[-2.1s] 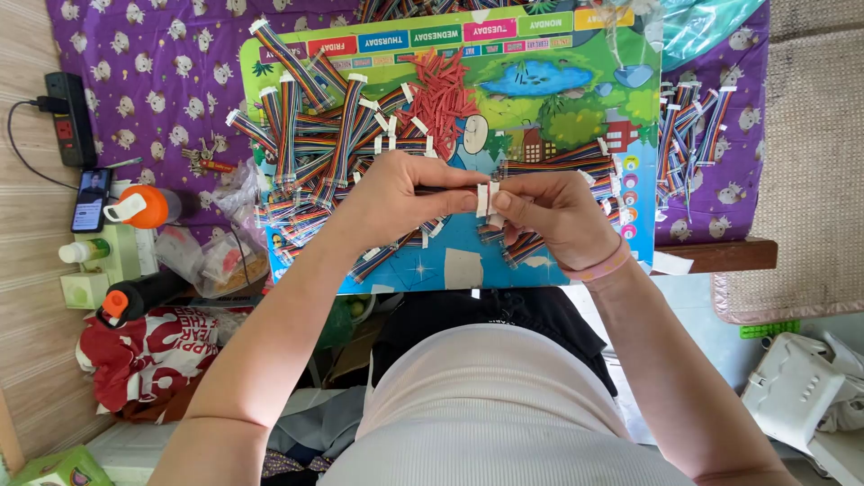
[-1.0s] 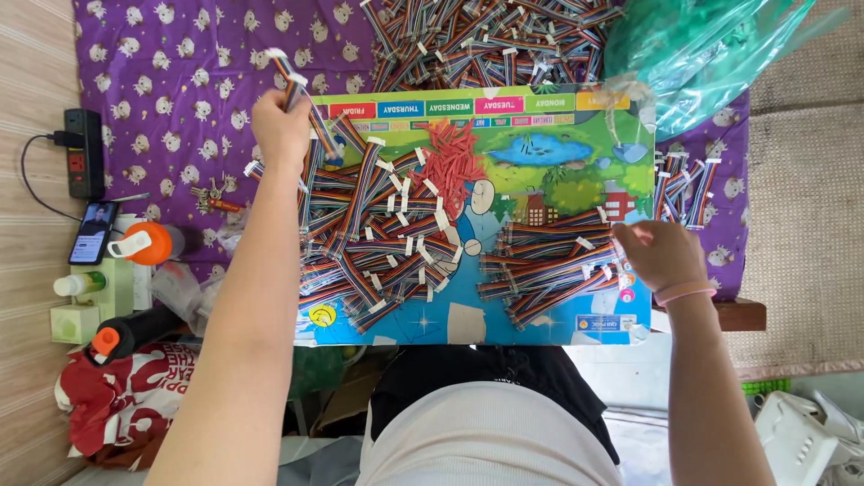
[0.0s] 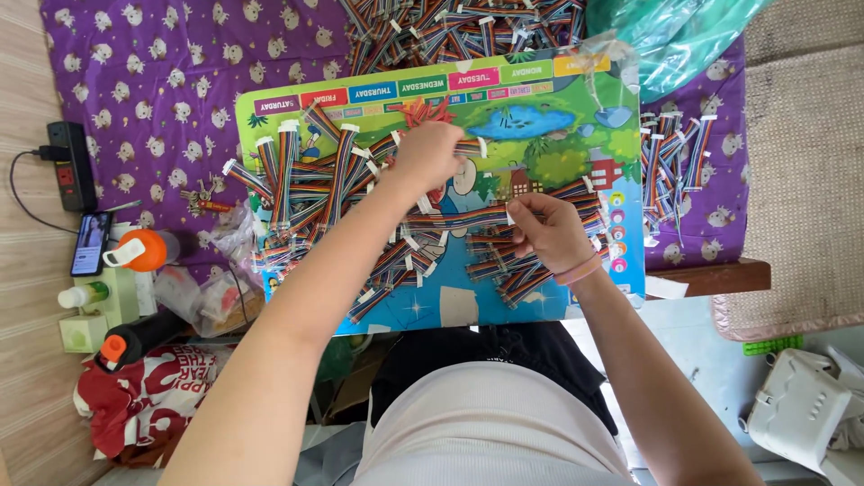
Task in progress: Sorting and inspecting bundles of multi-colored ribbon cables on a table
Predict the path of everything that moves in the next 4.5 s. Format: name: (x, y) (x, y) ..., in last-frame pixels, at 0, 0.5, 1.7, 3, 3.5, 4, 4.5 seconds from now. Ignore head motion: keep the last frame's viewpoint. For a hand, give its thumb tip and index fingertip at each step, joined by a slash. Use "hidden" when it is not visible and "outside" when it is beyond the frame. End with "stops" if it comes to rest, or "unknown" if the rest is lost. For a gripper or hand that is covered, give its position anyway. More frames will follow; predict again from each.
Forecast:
rainbow ribbon cable with white connector: (464, 146) (468, 162) (439, 249) (439, 256) (448, 243) (343, 183) (362, 194)
rainbow ribbon cable with white connector: (456, 219) (446, 216) (454, 238) (463, 239) (480, 243) (516, 248) (514, 252)
left hand: (465, 165)/(455, 157) (487, 183)/(495, 153) (450, 239)/(473, 218) (468, 250)/(483, 221) (469, 252)/(476, 223) (376, 191)/(354, 180) (380, 213)/(379, 198)
right hand: (511, 207)/(503, 210) (499, 183)/(494, 179) (479, 232)/(473, 236) (482, 237)/(475, 236) (481, 244)/(473, 239) (571, 217)/(570, 225) (525, 189)/(523, 182)

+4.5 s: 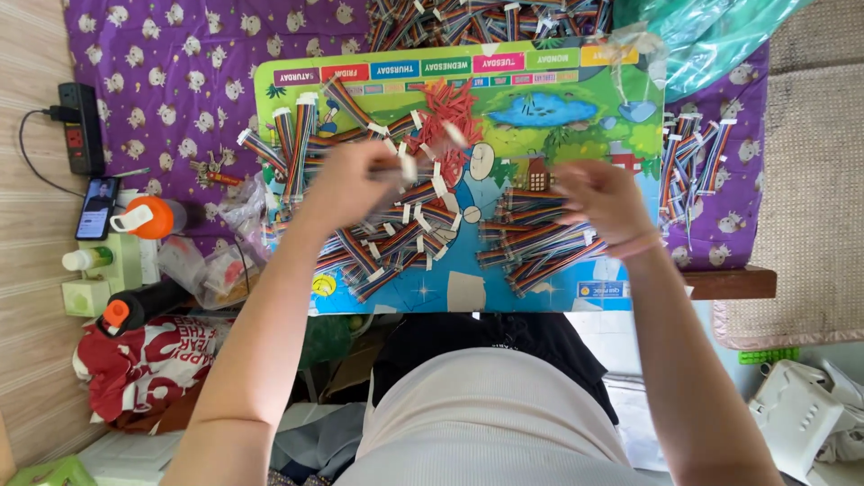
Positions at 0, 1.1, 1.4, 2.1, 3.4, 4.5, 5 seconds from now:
rainbow ribbon cable with white connector: (387, 167) (487, 194) (476, 200) (479, 211) (474, 225) (463, 211) (459, 210)
rainbow ribbon cable with white connector: (429, 146) (503, 181) (459, 233) (496, 195) (495, 208) stops
left hand: (404, 188)/(403, 173) (483, 190)/(507, 183) (491, 204)/(505, 178) (488, 210)/(512, 180) (490, 223)/(517, 193) (491, 223)/(498, 194) (494, 223)/(496, 191)
right hand: (552, 173)/(549, 166) (507, 175)/(499, 180) (500, 194)/(493, 187) (518, 190)/(504, 200) (512, 207)/(498, 216) stops

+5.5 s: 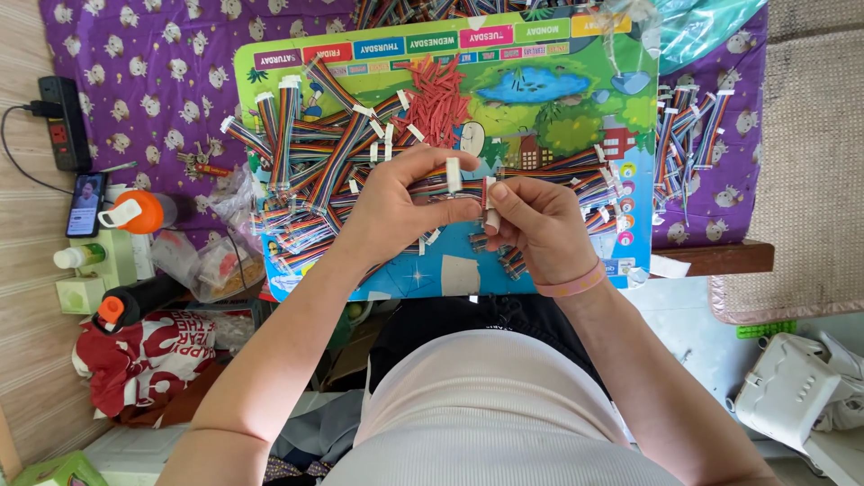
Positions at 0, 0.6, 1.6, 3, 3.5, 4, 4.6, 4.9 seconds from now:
rainbow ribbon cable with white connector: (432, 182) (439, 189) (438, 196) (325, 139) (323, 147) (435, 112) (473, 80) (449, 105)
rainbow ribbon cable with white connector: (462, 193) (466, 200) (472, 195) (521, 222) (520, 216) hidden hidden hidden
rainbow ribbon cable with white connector: hidden (341, 156) (341, 156) (341, 156) (341, 156) (420, 201) (442, 171) (431, 166)
left hand: (482, 209)/(478, 160) (478, 210)/(480, 184) (478, 230)/(481, 180) (358, 152)/(339, 142) (341, 162)/(330, 152) (449, 127)/(447, 122) (467, 86)/(468, 81) (473, 113)/(481, 109)
right hand: (494, 188)/(482, 197) (488, 194)/(476, 201) (490, 187)/(475, 195) (573, 196)/(563, 209) (545, 159)/(538, 161) (477, 187)/(472, 181) (494, 150)/(484, 151) (486, 131)/(476, 133)

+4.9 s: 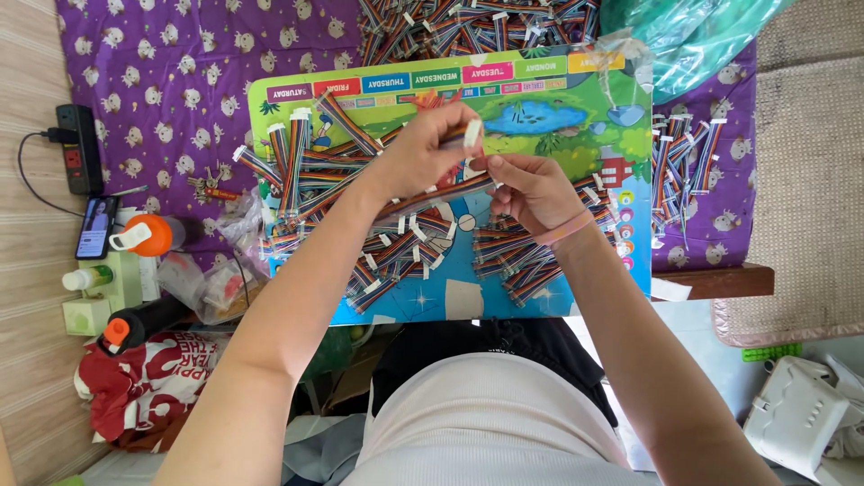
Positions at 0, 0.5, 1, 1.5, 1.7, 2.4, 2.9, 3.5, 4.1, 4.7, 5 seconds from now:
rainbow ribbon cable with white connector: (455, 138) (459, 200) (456, 230) (454, 231) (450, 235) (451, 232) (453, 240) (443, 240) (445, 236) (441, 236) (431, 230)
rainbow ribbon cable with white connector: (437, 194) (468, 181) (470, 204) (465, 202) (466, 209) (469, 209) (474, 218) (466, 219) (471, 220) (480, 227) (470, 225)
small red plastic clip: (468, 155) hidden hidden hidden hidden hidden hidden (482, 216) (486, 219) (488, 227) (483, 227)
left hand: (477, 145)/(485, 142) (468, 197)/(487, 170) (455, 223)/(477, 194) (452, 229)/(479, 193) (455, 223)/(485, 197) (459, 220)/(492, 192) (474, 231)/(496, 199) (464, 225)/(493, 196) (480, 229)/(493, 198) (469, 264)/(485, 209) (474, 257)/(478, 198)
right hand: (489, 161)/(479, 162) (490, 189)/(480, 181) (489, 206)/(483, 212) (493, 199)/(483, 211) (491, 206)/(479, 213) (496, 204)/(483, 212) (495, 214)/(483, 223) (491, 210)/(481, 224) (497, 215)/(487, 226) stops

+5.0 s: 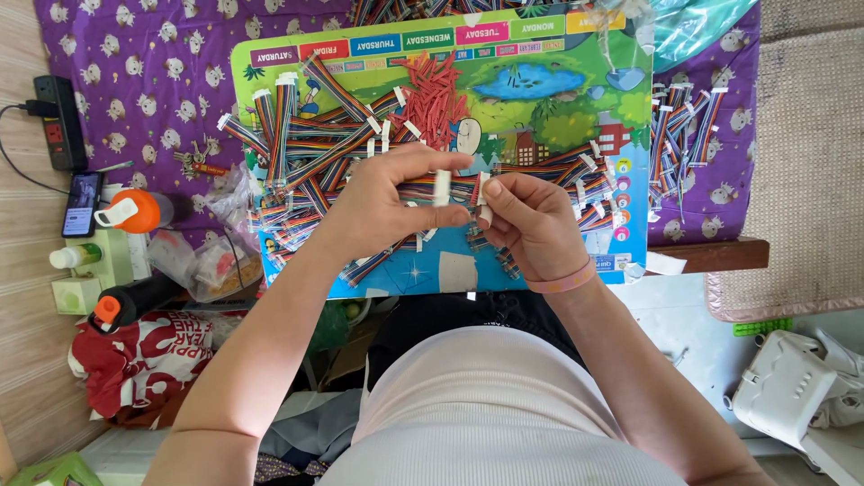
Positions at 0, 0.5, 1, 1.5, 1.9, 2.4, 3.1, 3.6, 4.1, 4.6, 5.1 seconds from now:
rainbow ribbon cable with white connector: (420, 190) (423, 212) (420, 208) (416, 202) (415, 210) (430, 225) (422, 235) (426, 255) (419, 242) (408, 239) (413, 232)
rainbow ribbon cable with white connector: (462, 189) (461, 203) (456, 205) (452, 205) (454, 208) (457, 209) (455, 217) (450, 235) (457, 232) stops
small red plastic clip: (475, 190) (471, 200) (466, 210) (462, 211) (462, 213) hidden hidden hidden hidden (461, 233) (462, 233)
left hand: (465, 218)/(470, 156) (461, 216)/(471, 182) (466, 228)/(475, 192) (464, 230)/(471, 193) (463, 227)/(470, 194) (454, 216)/(477, 189) (459, 236)/(471, 198) (440, 250)/(466, 221) (459, 253)/(466, 215) (443, 252)/(460, 210) (444, 242)/(458, 208)
right hand: (489, 184)/(477, 191) (477, 203)/(470, 233) (479, 203)/(469, 235) (472, 202)/(462, 232) (476, 207)/(463, 233) (474, 208)/(464, 236) (474, 214)/(465, 239) (469, 230)/(468, 263) (466, 229)/(463, 260) (473, 227)/(468, 257) (473, 229)/(465, 256)

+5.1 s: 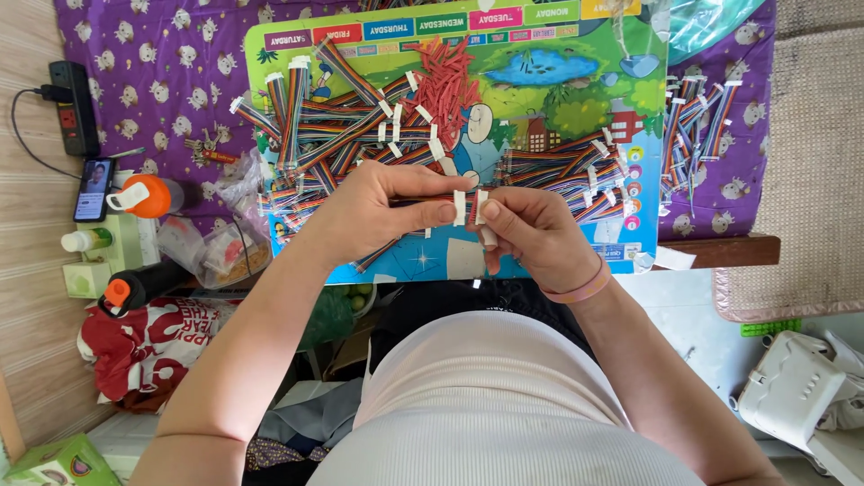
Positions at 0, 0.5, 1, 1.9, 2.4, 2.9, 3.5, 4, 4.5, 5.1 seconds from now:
rainbow ribbon cable with white connector: (425, 203) (434, 201) (444, 205) (442, 195) (475, 106) (444, 79) (454, 87) (453, 137) (460, 161) (476, 164)
rainbow ribbon cable with white connector: hidden hidden hidden (461, 166) (460, 171) (448, 153) (448, 164) (491, 142) (483, 142) (490, 139)
left hand: (456, 212)/(470, 179) (462, 219)/(473, 187) (472, 219)/(480, 195) (440, 167)/(443, 177) (470, 121)/(467, 104) (447, 97)/(450, 85) (463, 111)/(477, 94) (475, 146)/(491, 107) (475, 163)/(490, 124) (479, 174)/(494, 126)
right hand: (485, 202)/(476, 230) (476, 206)/(470, 235) (482, 216)/(480, 242) (481, 146)/(473, 155) (508, 150)/(508, 143) (500, 119)/(498, 119) (476, 121)/(477, 118) (492, 138)/(486, 132) (503, 150)/(497, 148) (507, 144)/(498, 145)

